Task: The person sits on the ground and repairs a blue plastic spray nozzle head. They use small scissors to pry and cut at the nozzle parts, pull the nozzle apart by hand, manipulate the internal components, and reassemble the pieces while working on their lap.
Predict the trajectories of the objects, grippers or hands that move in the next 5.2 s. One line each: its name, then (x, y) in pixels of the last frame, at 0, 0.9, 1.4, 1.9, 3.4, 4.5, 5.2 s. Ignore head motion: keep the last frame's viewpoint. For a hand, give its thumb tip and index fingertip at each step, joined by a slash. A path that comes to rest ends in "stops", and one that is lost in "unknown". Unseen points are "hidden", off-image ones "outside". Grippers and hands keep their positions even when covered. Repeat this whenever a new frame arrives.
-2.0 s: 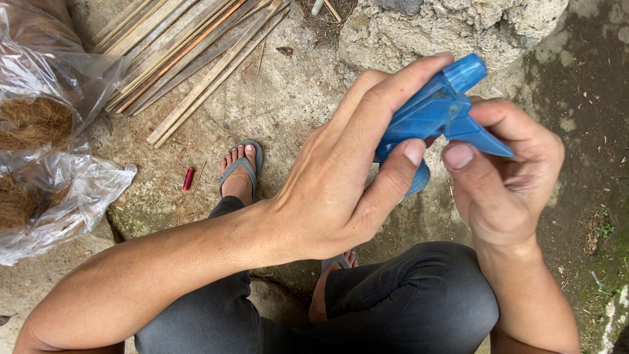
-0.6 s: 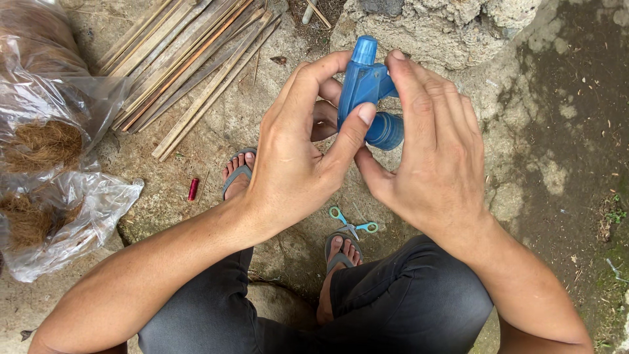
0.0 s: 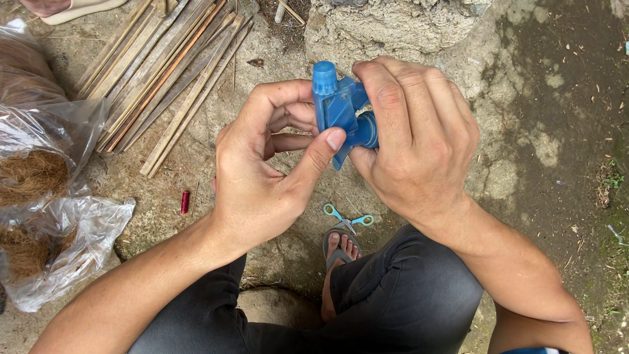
blue spray nozzle head: (339, 110) (380, 108) (361, 121) (361, 126) (311, 88) (313, 101) (326, 111)
left hand: (339, 133)/(320, 97) (325, 135)/(314, 74) (325, 128)/(340, 116) (322, 129)/(335, 114) (285, 112)/(286, 90) (298, 126)/(301, 109) (321, 145)/(308, 140)
right hand: (365, 120)/(371, 68) (449, 95)/(341, 130) (416, 106)/(326, 123) (450, 113)/(335, 129) (325, 141)/(316, 95) (336, 140)/(326, 102) (323, 133)/(334, 102)

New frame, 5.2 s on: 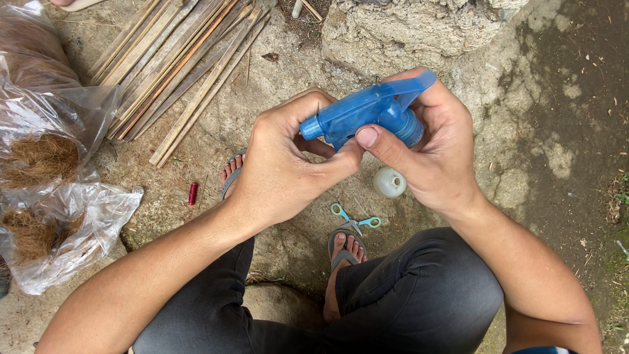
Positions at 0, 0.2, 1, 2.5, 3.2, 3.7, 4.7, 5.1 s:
blue spray nozzle head: (370, 111) (374, 108) (381, 121) (316, 67) (339, 99) (376, 116) (362, 120) (351, 116)
tiny blue plastic piece: hidden hidden hidden (347, 186) (348, 208) stops
left hand: (361, 145)/(347, 140) (362, 141)/(355, 132) (353, 148)/(341, 129) (264, 77)/(299, 98) (294, 91)/(328, 74) (339, 153)/(341, 96) (335, 141)/(326, 144) (319, 129)/(314, 133)
right hand: (364, 133)/(377, 102) (369, 134)/(385, 97) (369, 144)/(377, 103) (348, 191)/(351, 186) (364, 128)/(369, 97) (392, 129)/(426, 81) (405, 149)/(403, 100) (375, 156)/(398, 110)

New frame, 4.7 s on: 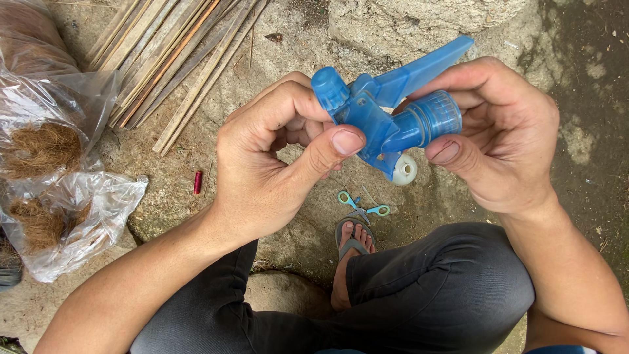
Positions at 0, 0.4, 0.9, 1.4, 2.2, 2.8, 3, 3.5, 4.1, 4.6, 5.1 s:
blue spray nozzle head: (383, 113) (370, 108) (370, 107) (355, 106) (357, 105) (353, 104) (352, 106) (367, 106) (385, 101) (353, 143) (341, 156)
left hand: (351, 139)/(339, 141) (332, 125)/(326, 128) (333, 124)/(333, 120) (360, 140)/(362, 109) (357, 133)/(362, 117) (351, 131)/(357, 132) (355, 130)/(362, 122) (373, 130)/(372, 114) (418, 181)/(417, 86) (369, 156)/(362, 136) (342, 139)/(351, 145)
right hand: (435, 149)/(431, 87) (395, 153)/(426, 100) (392, 151)/(429, 98) (392, 155)/(425, 97) (399, 154)/(423, 98) (399, 154)/(420, 98) (403, 152)/(423, 100) (420, 131)/(391, 128) (425, 83)/(404, 153) (400, 137)/(374, 169) (355, 172)/(375, 117)

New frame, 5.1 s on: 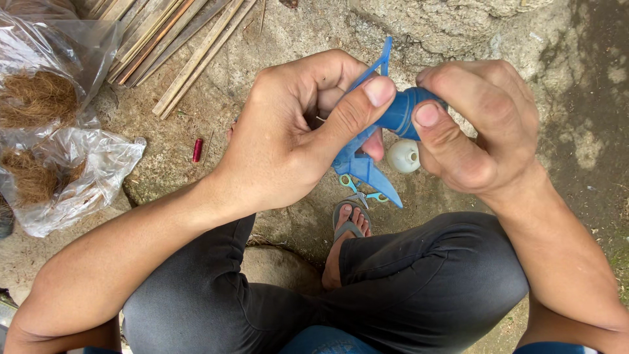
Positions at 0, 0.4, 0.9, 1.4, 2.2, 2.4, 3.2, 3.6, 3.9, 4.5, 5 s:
blue spray nozzle head: (374, 118) (362, 117) (366, 108) (365, 102) (384, 100) (388, 103) (403, 101) (405, 113) (409, 112) (409, 118) (399, 115)
left hand: (383, 94)/(388, 105) (370, 96)/(370, 100) (375, 93)/(375, 93) (379, 95)/(376, 91) (398, 96)/(394, 89) (399, 100)/(392, 85) (416, 108)/(404, 86) (424, 123)/(413, 95) (423, 123)/(415, 92) (407, 97)/(417, 99) (411, 127)/(414, 94)
right hand: (383, 140)/(420, 74) (393, 134)/(412, 74) (388, 124)/(423, 81) (386, 141)/(417, 79) (418, 150)/(443, 67) (417, 142)/(468, 91) (422, 131)/(469, 81) (429, 175)/(483, 95) (424, 144)/(485, 100) (428, 128)/(480, 105) (422, 134)/(481, 90)

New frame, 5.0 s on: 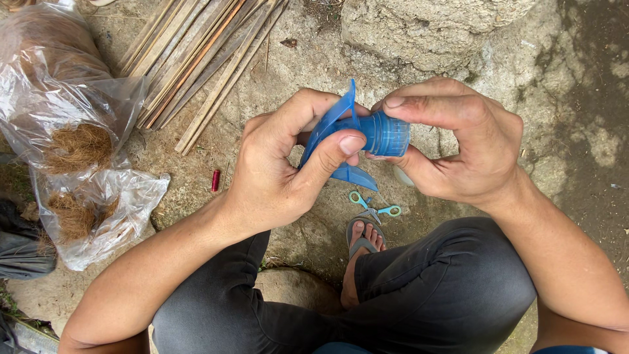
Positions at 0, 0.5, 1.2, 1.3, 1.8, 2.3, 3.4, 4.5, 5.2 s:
blue spray nozzle head: (348, 133) (350, 158) (344, 174) (341, 175) (340, 177) (336, 155) (333, 168) (298, 155) (263, 197)
white plastic washer: hidden (365, 162) (351, 185) (348, 188) (349, 188) hidden (344, 180) (305, 162) (264, 212)
left hand: (352, 141)/(356, 116) (341, 115)/(379, 125) (346, 130)/(377, 142) (346, 132)/(378, 147) (349, 135)/(380, 145) (319, 120)/(340, 144) (327, 119)/(353, 149) (279, 119)/(296, 141) (280, 151)/(287, 165)
right hand: (375, 145)/(404, 108) (350, 193)/(381, 137) (344, 210)/(360, 161) (340, 210)/(359, 161) (341, 207)/(357, 163) (351, 184)/(365, 136) (369, 187)/(369, 145) (400, 161)/(397, 162) (374, 196)/(374, 192)

